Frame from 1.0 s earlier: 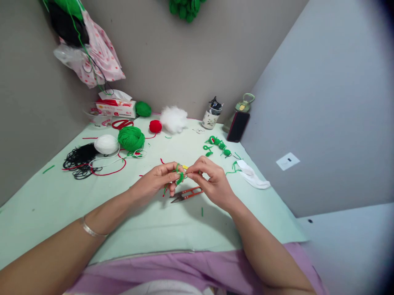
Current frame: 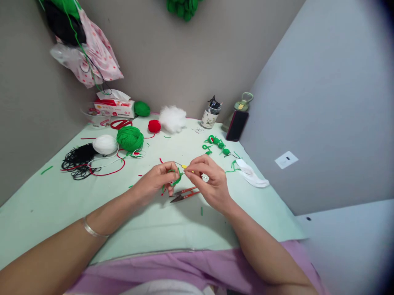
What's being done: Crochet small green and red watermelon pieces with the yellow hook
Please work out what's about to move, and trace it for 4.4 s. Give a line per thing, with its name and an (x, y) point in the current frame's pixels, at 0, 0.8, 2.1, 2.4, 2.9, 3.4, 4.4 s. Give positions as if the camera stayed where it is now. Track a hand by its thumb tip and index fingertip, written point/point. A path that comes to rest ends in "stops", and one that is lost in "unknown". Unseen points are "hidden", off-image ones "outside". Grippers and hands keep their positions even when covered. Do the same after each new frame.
small green and red crocheted watermelon piece: (177, 177) (163, 167) (177, 172) stops
needle threaded with green yarn: (183, 171) (281, 134) (185, 171) (184, 169) (183, 170) stops
left hand: (181, 176)/(176, 178) (168, 162)/(163, 166) (184, 176)/(182, 173) (181, 172)/(180, 169) (180, 173)/(179, 169) (183, 176)/(182, 173) (182, 173)/(180, 173)
right hand: (188, 173)/(184, 174) (280, 134)/(278, 141) (188, 172)/(186, 173) (192, 171)/(185, 170) (191, 174)/(185, 175) (188, 174)/(183, 178) (182, 175)/(183, 172)

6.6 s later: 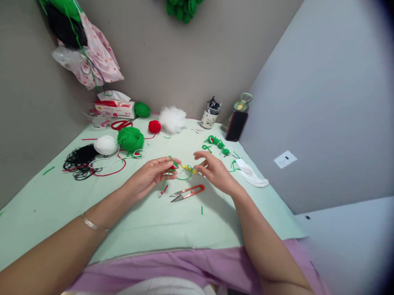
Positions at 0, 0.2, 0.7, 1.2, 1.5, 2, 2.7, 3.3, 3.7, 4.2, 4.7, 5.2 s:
small green and red crocheted watermelon piece: (173, 166) (170, 164) (172, 165) (175, 172) (175, 172) (165, 171) (130, 161) stops
small green and red crocheted watermelon piece: (212, 139) (212, 139) (212, 139) (212, 139) (212, 139) (212, 139) (212, 139) (212, 139) (212, 139) (187, 160) (170, 165) (170, 163)
orange thread snips: (188, 193) (185, 193) (198, 168) (190, 173) (190, 174) (183, 197) (187, 209) stops
needle threaded with green yarn: (195, 168) (184, 168) (184, 168) (184, 168) (184, 168) (184, 168) (177, 165) (219, 140) (213, 136) (190, 155) hidden hidden
left hand: (176, 163)/(181, 164) (172, 161)/(175, 157) (177, 168)/(178, 159) (181, 173)/(182, 165) (182, 175)/(183, 167) (171, 175)/(177, 168) (166, 172)/(166, 174) (177, 180)/(178, 180) (177, 175)/(178, 176) (177, 166)/(177, 161) (175, 163)/(173, 163) (172, 164)/(174, 162)
right hand: (195, 166)/(192, 157) (188, 195)/(183, 189) (198, 167)/(192, 172) (184, 175)/(182, 179) (184, 174)/(183, 182) (186, 196)/(185, 200) (182, 167)/(179, 170) (219, 133)/(218, 134) (207, 132)/(210, 131) (189, 156)/(187, 155) (172, 171)/(174, 169) (176, 167)/(176, 167)

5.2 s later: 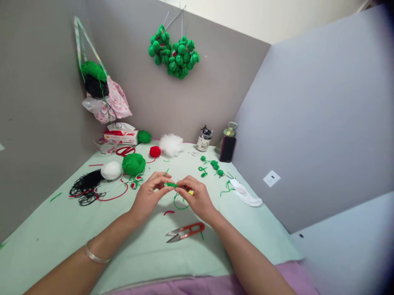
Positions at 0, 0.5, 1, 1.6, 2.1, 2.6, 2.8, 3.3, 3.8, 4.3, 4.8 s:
small green and red crocheted watermelon piece: (172, 185) (173, 186) (175, 185) (175, 188) (176, 190) (172, 189) (168, 185) (164, 181) (163, 181) (165, 180) (174, 186)
needle threaded with green yarn: hidden hidden (185, 180) (182, 185) (179, 185) (178, 187) (204, 173) (248, 157) (259, 162) (253, 159) (182, 177)
left hand: (172, 186)/(174, 184) (174, 187)/(176, 186) (177, 188)/(178, 185) (178, 191)/(180, 189) (179, 193)/(181, 191) (178, 190)/(175, 192) (175, 186)/(171, 186) (169, 182)/(166, 182) (168, 181)/(164, 180) (169, 181)/(167, 179) (175, 188)/(172, 187)
right hand: (176, 188)/(175, 189) (179, 188)/(177, 188) (188, 181)/(184, 182) (188, 183)/(182, 187) (185, 188)/(178, 188) (184, 191)/(178, 194) (204, 173)/(202, 178) (248, 158)/(247, 162) (262, 162)/(261, 164) (248, 160)/(249, 158) (181, 189)/(179, 189)

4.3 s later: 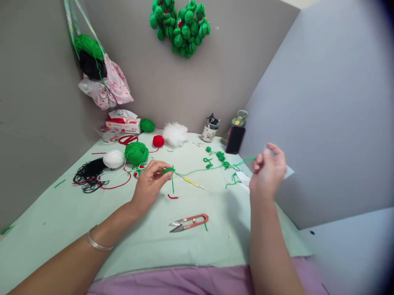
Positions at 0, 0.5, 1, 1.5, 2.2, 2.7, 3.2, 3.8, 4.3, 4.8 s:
small green and red crocheted watermelon piece: (168, 170) (178, 178) (178, 182) (178, 181) (177, 177) (179, 180) (179, 181) (179, 182) stops
needle threaded with green yarn: (270, 150) (188, 168) (187, 171) (191, 166) (190, 169) (188, 176) (187, 177) stops
left hand: (172, 172)/(171, 170) (179, 180)/(176, 179) (181, 183)/(181, 182) (180, 183)/(182, 182) (180, 179)/(179, 178) (181, 181)/(183, 181) stops
right hand: (264, 151)/(264, 148) (185, 180)/(184, 181) (187, 182)/(179, 179) (184, 182)/(185, 180) (194, 175)/(187, 167) (195, 175)/(189, 177) (195, 175)/(189, 178) (194, 176)/(189, 179) (194, 176)/(188, 180) (190, 180)/(184, 181)

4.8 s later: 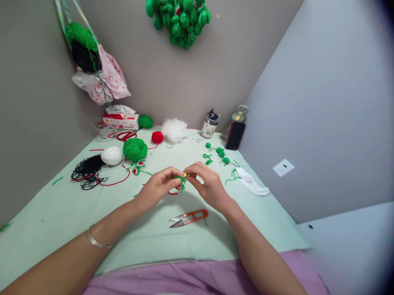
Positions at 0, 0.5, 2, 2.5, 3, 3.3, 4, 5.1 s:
small green and red crocheted watermelon piece: (180, 179) (174, 181) (179, 179) (179, 180) (180, 182) (179, 179) (177, 178) (171, 178)
left hand: (182, 179)/(183, 180) (182, 183)/(178, 183) (182, 182)/(185, 179) (182, 184)/(186, 181) (184, 185)/(185, 182) (183, 181)/(183, 180) (180, 179)/(180, 179) (173, 181)/(168, 179)
right hand: (189, 176)/(183, 177) (187, 179)/(182, 180) (196, 172)/(191, 177) (196, 174)/(189, 178) (192, 177)/(186, 181) (189, 176)/(186, 174) (185, 179)/(178, 177) (193, 175)/(188, 178)

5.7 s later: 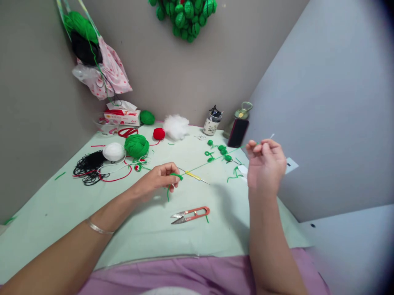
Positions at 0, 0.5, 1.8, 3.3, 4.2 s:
small green and red crocheted watermelon piece: (176, 175) (180, 172) (184, 181) (182, 176) (185, 175)
needle threaded with green yarn: (271, 138) (188, 170) (194, 171) (191, 171) (191, 173)
left hand: (181, 179)/(177, 178) (182, 173)/(181, 176) (187, 183)/(186, 183) (184, 178)/(186, 175) (186, 178)/(190, 174)
right hand: (267, 143)/(265, 144) (193, 174)/(188, 174) (199, 172)/(196, 176) (200, 168)/(192, 171) (195, 170)/(192, 175)

